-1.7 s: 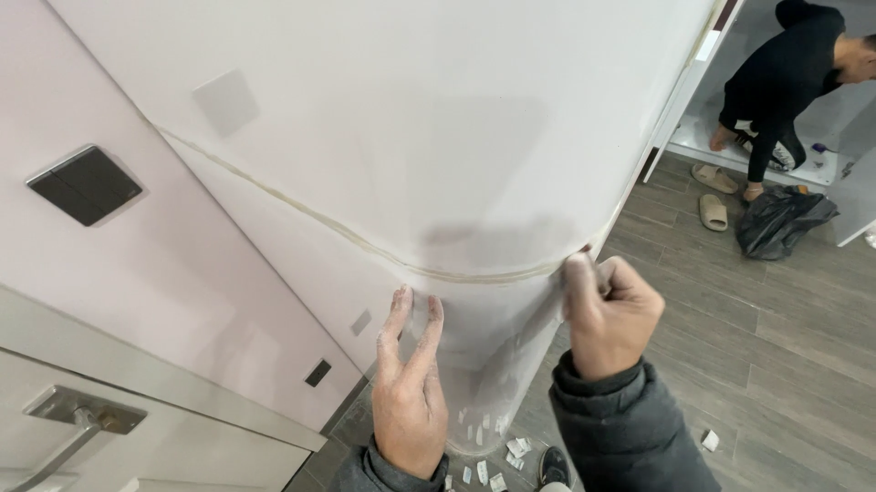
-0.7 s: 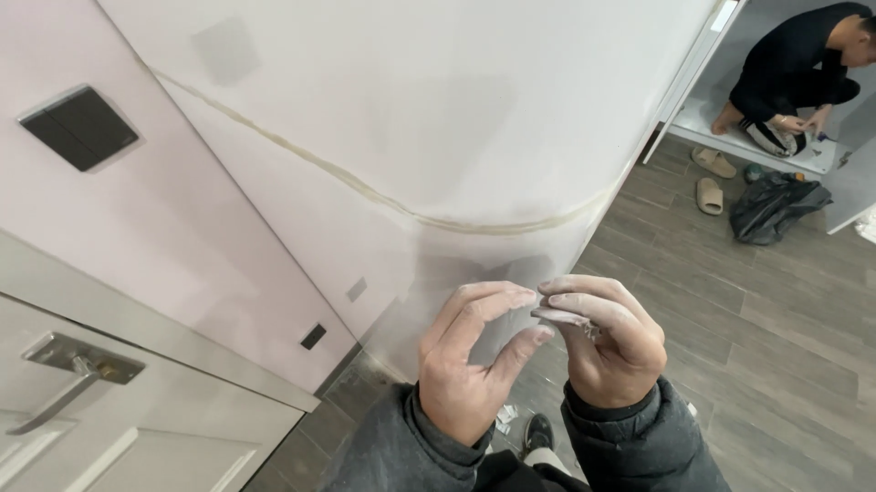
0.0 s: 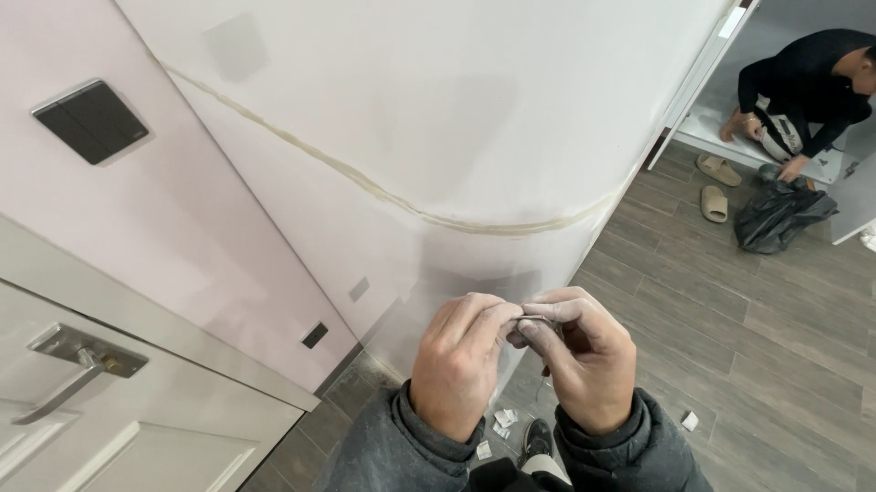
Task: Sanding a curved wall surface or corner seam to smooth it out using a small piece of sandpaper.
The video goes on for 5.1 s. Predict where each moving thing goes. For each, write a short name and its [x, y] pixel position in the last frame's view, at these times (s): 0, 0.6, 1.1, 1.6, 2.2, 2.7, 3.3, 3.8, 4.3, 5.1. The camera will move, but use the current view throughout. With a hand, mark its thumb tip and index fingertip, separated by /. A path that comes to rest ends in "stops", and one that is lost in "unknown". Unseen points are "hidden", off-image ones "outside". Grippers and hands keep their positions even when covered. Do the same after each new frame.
small folded piece of sandpaper: [534, 320] [527, 295] [525, 294] [567, 341] [523, 291] [532, 286] [528, 322] [529, 322] [549, 253] [574, 243]
left hand: [510, 316]/[519, 312] [505, 288]/[512, 274] [508, 296]/[499, 266] [552, 335]/[555, 318] [502, 283]/[507, 280] [517, 276]/[516, 279] [519, 286]/[522, 297] [520, 288]/[523, 296] [490, 282]/[485, 267] [476, 279]/[448, 248]
right hand: [522, 325]/[527, 317] [525, 285]/[517, 310] [518, 297]/[510, 310] [575, 346]/[561, 324] [523, 277]/[503, 302] [529, 286]/[531, 287] [537, 302]/[533, 305] [540, 294]/[526, 306] [562, 231]/[543, 243] [587, 218]/[569, 229]

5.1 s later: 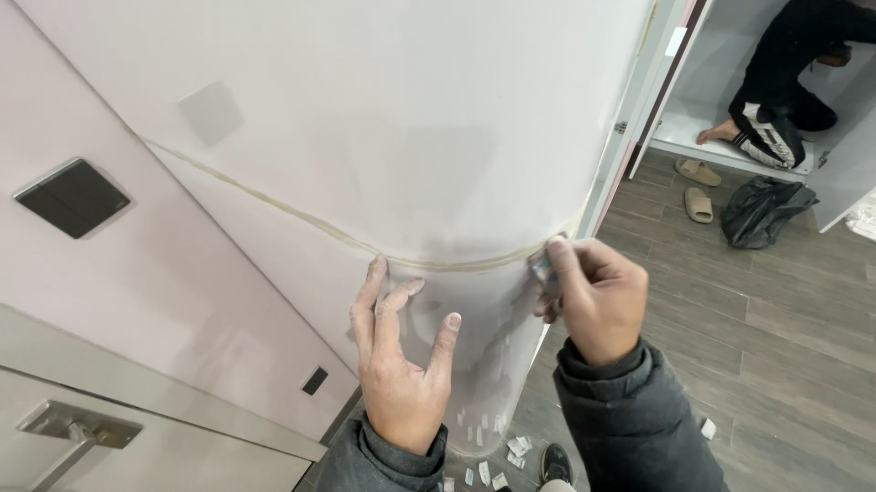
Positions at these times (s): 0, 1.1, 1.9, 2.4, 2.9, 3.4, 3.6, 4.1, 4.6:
small folded piece of sandpaper: [545, 269] [562, 271] [558, 276] [531, 279] [538, 269] [553, 255] [550, 254] [561, 249] [560, 248]
left hand: [452, 316]/[422, 287] [452, 321]/[441, 305] [453, 321]/[443, 305] [456, 320]/[446, 308] [454, 322]/[444, 309] [454, 323]/[444, 310] [454, 323]/[445, 311] stops
right hand: [554, 244]/[539, 256] [569, 255]/[580, 252] [556, 262]/[566, 257] [529, 267]/[555, 268] [535, 263]/[547, 255] [540, 256]/[570, 248] [532, 260]/[566, 241] [558, 250]/[578, 237] [551, 252]/[585, 229]

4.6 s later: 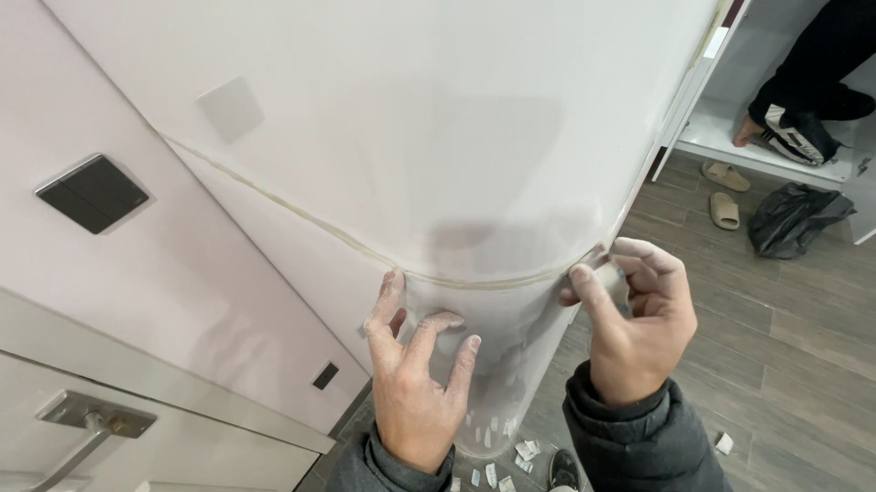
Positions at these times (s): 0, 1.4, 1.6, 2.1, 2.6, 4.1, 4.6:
small folded piece of sandpaper: [587, 265] [557, 286] [564, 283] [560, 282] [560, 283] [550, 293] [558, 287]
right hand: [577, 268]/[615, 246] [558, 285]/[569, 292] [568, 277]/[572, 291] [565, 280]/[572, 294] [565, 279]/[570, 290] [561, 282]/[563, 298] [568, 279]/[570, 295]

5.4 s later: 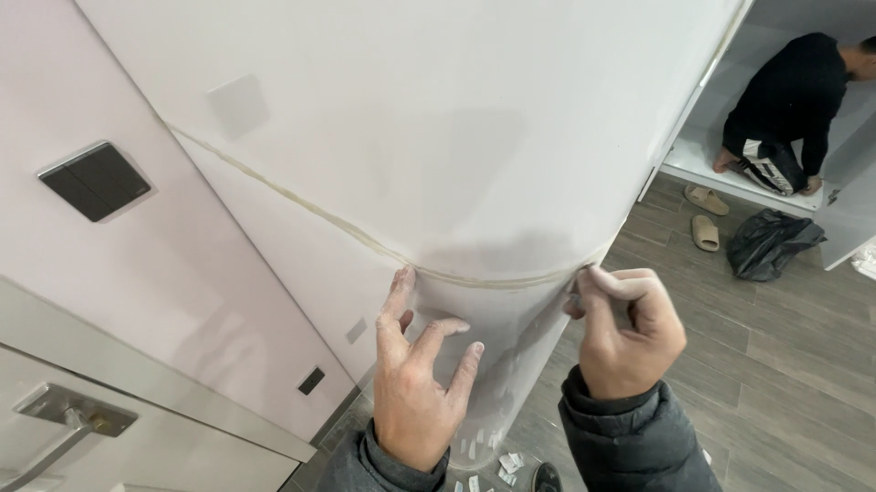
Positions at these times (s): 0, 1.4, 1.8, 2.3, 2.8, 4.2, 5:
small folded piece of sandpaper: [579, 280] [557, 289] [574, 284] [563, 290] [544, 300] stops
right hand: [589, 271]/[591, 288] [570, 283]/[572, 300] [588, 274]/[587, 287] [580, 280]/[577, 272] [555, 288]/[555, 282] [561, 285]/[560, 280] [555, 288]/[557, 286]

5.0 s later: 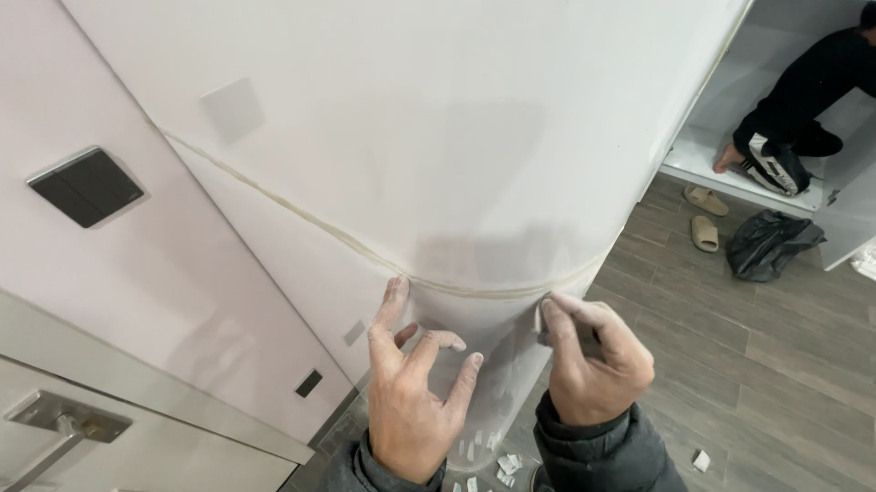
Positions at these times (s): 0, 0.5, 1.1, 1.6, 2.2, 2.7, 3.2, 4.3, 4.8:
small folded piece of sandpaper: [542, 317] [542, 314] [542, 307] [514, 312] [575, 293] [552, 307] [541, 367] outside outside
left hand: [478, 355]/[464, 356] [479, 354]/[465, 353] [477, 357]/[463, 355] [475, 358]/[465, 353] [476, 359]/[464, 356] [479, 360]/[466, 357] [547, 394]/[515, 357] outside outside
right hand: [553, 298]/[555, 296] [554, 300]/[558, 306] [559, 294]/[556, 294] [525, 305]/[523, 309] [597, 278]/[591, 286] [569, 294]/[568, 298] [550, 361]/[555, 326] outside/[664, 480] outside/[638, 489]

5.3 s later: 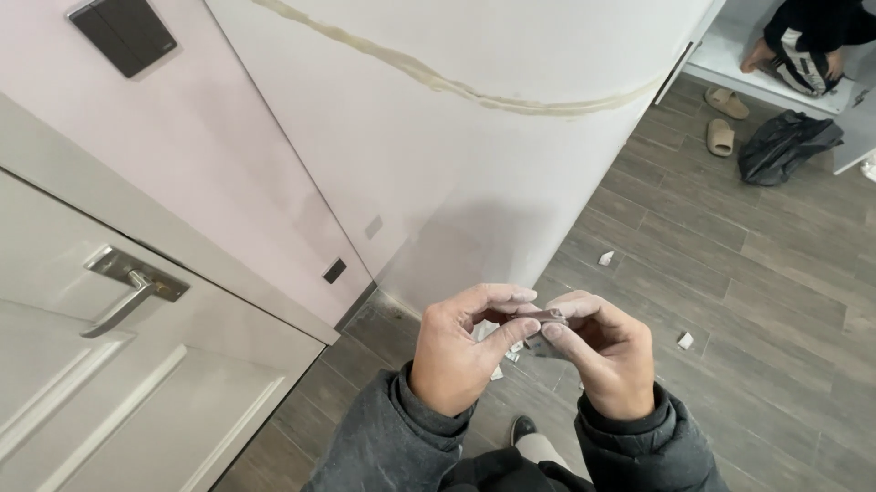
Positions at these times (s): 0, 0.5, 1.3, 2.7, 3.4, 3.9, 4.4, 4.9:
small folded piece of sandpaper: [543, 332] [542, 345] [596, 250] [619, 133] [662, 129] [657, 121] [664, 104] [665, 100]
left hand: [539, 323]/[534, 297] [524, 317]/[533, 294] [592, 230]/[605, 206] [568, 168]/[561, 174] [550, 184]/[548, 193] [548, 197]/[544, 207] [542, 189]/[538, 191] [507, 172]/[479, 121]
right hand: [547, 330]/[551, 321] [554, 314]/[548, 297] [610, 235]/[555, 254] [617, 129]/[608, 147] [643, 128]/[642, 126] [634, 110]/[633, 135] [653, 95]/[646, 113] [665, 89]/[658, 114]

